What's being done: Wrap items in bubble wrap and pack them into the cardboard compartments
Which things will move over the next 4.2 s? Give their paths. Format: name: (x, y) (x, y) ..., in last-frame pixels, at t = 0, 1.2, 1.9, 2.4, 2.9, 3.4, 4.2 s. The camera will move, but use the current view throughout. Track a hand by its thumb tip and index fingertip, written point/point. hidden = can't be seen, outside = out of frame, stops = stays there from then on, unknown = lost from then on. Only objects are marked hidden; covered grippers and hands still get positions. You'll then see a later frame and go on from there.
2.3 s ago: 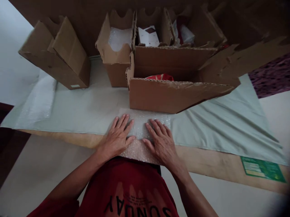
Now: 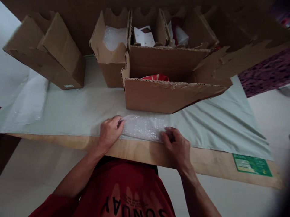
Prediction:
clear bubble wrap sheet: (143, 128) (139, 128) (129, 132) (120, 122) (115, 122) (114, 120) (116, 119)
left hand: (122, 121)/(122, 122) (119, 121)/(118, 117) (108, 118)/(109, 106) (104, 109)/(108, 96) (117, 144)/(121, 132) (115, 139)/(118, 133) (109, 132)/(112, 132)
right hand: (163, 132)/(164, 130) (161, 129)/(162, 127) (146, 136)/(145, 124) (132, 132)/(131, 117) (126, 132)/(124, 130) (127, 135)/(125, 127) (123, 129)/(127, 133)

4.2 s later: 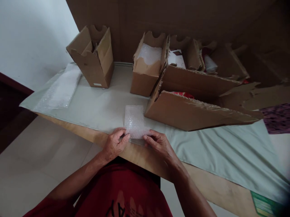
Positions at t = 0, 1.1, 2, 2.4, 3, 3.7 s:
clear bubble wrap sheet: (135, 124) (137, 128) (132, 125) (132, 124) (129, 126) (143, 143)
left hand: (128, 134)/(129, 135) (126, 135)/(125, 140) (126, 136)/(128, 136) (123, 130)/(125, 123) (125, 135)/(125, 123) (141, 145)/(141, 131)
right hand: (143, 135)/(144, 140) (148, 143)/(146, 137) (138, 136)/(136, 130) (139, 130)/(139, 123) (136, 133)/(131, 130) (143, 143)/(141, 136)

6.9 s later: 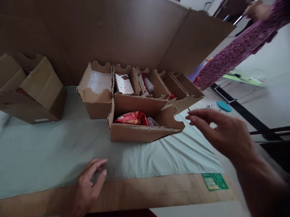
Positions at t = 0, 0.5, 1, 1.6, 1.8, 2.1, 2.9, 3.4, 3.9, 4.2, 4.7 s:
clear bubble wrap sheet: (153, 122) (153, 122) (148, 136) (144, 147) (126, 141) (60, 130) hidden hidden hidden hidden hidden
notched cardboard bin with red packets: (143, 122) (144, 126) (133, 139) (132, 149) (113, 148) (38, 157) (61, 100) (72, 89) (69, 87) stops
notched cardboard bin with white label: (31, 90) (31, 90) (31, 90) (31, 90) (31, 90) (31, 90) (31, 90) (31, 90) (28, 85) (26, 86) (0, 134)
left hand: (103, 168)/(105, 160) (127, 140)/(119, 125) (103, 171)/(99, 150) (100, 183)/(91, 155) (83, 191)/(82, 169) (46, 204)/(22, 192) (80, 136)/(63, 122) (87, 124)/(76, 109) (32, 95)/(14, 76) (24, 92)/(16, 95) outside
right hand: (186, 117)/(183, 116) (160, 138)/(153, 130) (156, 156)/(149, 151) (151, 159)/(146, 156) (134, 154)/(130, 149) (79, 131)/(82, 119) (85, 141)/(80, 140) (87, 141)/(83, 144) (85, 140)/(82, 143) (85, 140)/(81, 143) (86, 135)/(83, 134)

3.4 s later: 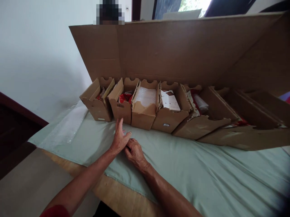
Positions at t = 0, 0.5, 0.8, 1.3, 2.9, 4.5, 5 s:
notched cardboard bin with white label: (98, 100) (100, 97) (100, 98) (85, 126) (170, 155) (190, 160) (190, 160)
left hand: (128, 132)/(122, 118) (103, 104)/(99, 93) (101, 102)/(97, 104) (67, 146)/(63, 154) (120, 150)/(131, 145) (87, 145)/(89, 139) (62, 134)/(61, 130)
right hand: (125, 148)/(122, 149) (124, 146)/(121, 148) (124, 146)/(121, 148) (126, 142)/(124, 141) (180, 195)/(183, 177) unknown

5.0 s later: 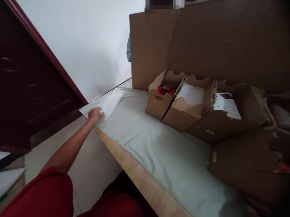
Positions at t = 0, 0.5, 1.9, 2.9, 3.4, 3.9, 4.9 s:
clear bubble wrap sheet: (108, 105) (130, 118) (142, 146) (139, 156) (146, 162) (158, 161) (159, 158)
clear bubble wrap sheet: (110, 102) (118, 115) (115, 99) (113, 110) stops
left hand: (102, 112)/(101, 110) (134, 131)/(138, 132) (109, 107)/(113, 104) (128, 137)/(127, 133) (138, 137)/(139, 138) (161, 191)/(167, 174) (166, 169)/(165, 174)

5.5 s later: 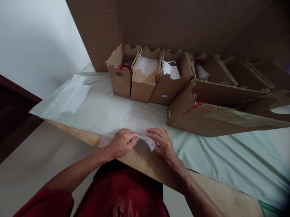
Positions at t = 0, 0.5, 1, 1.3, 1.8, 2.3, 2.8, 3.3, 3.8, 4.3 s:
left hand: (137, 137)/(137, 142) (138, 137)/(136, 143) (123, 143)/(127, 138) (107, 140)/(111, 131) (106, 128)/(106, 133) (107, 128)/(107, 130) (106, 129)/(105, 130) (105, 128)/(105, 127) (105, 128)/(105, 129) (109, 116)/(110, 117)
right hand: (151, 137)/(145, 135) (149, 138)/(146, 129) (156, 135)/(152, 134) (158, 132)/(156, 134) (156, 129)/(156, 127) (155, 130)/(155, 131) (152, 129)/(152, 129) (153, 127)/(154, 130) (149, 128)/(149, 127) (151, 136)/(151, 132)

